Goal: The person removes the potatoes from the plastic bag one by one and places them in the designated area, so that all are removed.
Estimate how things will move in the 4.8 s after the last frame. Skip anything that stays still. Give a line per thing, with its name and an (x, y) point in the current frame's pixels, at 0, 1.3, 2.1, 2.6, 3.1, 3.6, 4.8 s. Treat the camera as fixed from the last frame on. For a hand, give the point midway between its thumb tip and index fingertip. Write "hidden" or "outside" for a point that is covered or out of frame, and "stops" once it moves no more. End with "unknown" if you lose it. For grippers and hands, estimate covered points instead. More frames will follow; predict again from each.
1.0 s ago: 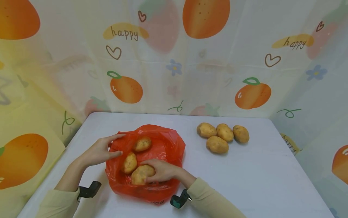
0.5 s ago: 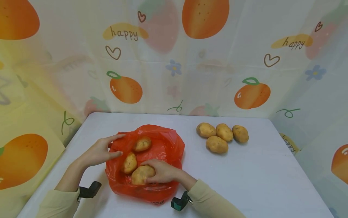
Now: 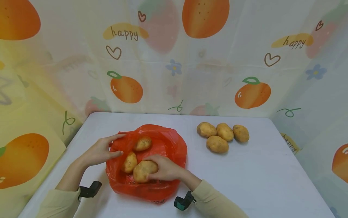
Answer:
yellow potato: (145, 171) (159, 155) (178, 149) (192, 148) (207, 145) (219, 146) (240, 144)
right hand: (141, 168) (157, 152) (177, 148) (191, 147) (206, 145) (219, 145) (239, 142)

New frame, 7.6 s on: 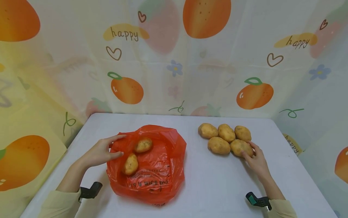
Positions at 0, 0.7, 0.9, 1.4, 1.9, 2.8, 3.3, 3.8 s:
right hand: (241, 145) (243, 141) (240, 139) (224, 137) (207, 135) (182, 133) (164, 133) (146, 136)

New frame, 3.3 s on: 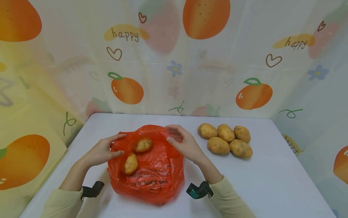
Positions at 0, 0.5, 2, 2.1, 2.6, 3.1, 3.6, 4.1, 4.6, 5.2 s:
yellow potato: (131, 164) (131, 164) (131, 164) (131, 164) (131, 164) (131, 164) (130, 164) (133, 164) (138, 158) (150, 143)
right hand: (164, 133) (146, 136) (130, 154) (129, 155) (128, 158) (126, 159) (125, 160) (129, 162) (134, 156) (148, 143)

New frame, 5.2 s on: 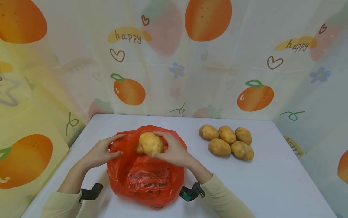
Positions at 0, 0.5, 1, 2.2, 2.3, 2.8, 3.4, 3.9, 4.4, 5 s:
yellow potato: (151, 144) (168, 138) (184, 139) (208, 155) (209, 157) (215, 162) (219, 164) stops
right hand: (150, 143) (168, 138) (184, 140) (206, 155) (208, 157) (213, 162) stops

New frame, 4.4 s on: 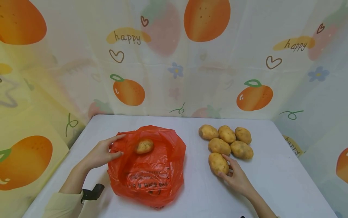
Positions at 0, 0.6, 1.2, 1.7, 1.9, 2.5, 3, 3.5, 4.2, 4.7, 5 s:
right hand: (216, 163) (216, 163) (218, 160) (208, 150) (200, 146) (175, 137) (155, 135) (146, 138) (142, 139) (144, 140) (143, 142)

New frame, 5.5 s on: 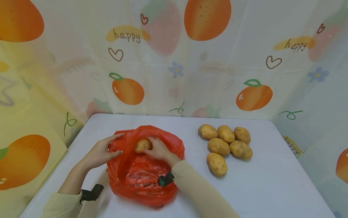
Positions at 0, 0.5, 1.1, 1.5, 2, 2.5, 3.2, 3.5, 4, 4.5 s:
yellow potato: (144, 146) (144, 147) (141, 153) (141, 155) (140, 156) (140, 155) (143, 149) (146, 145) (158, 140) (173, 142)
right hand: (140, 143) (143, 144) (139, 150) (139, 151) (136, 153) (136, 152) (140, 147) (144, 143) (157, 139) (172, 141)

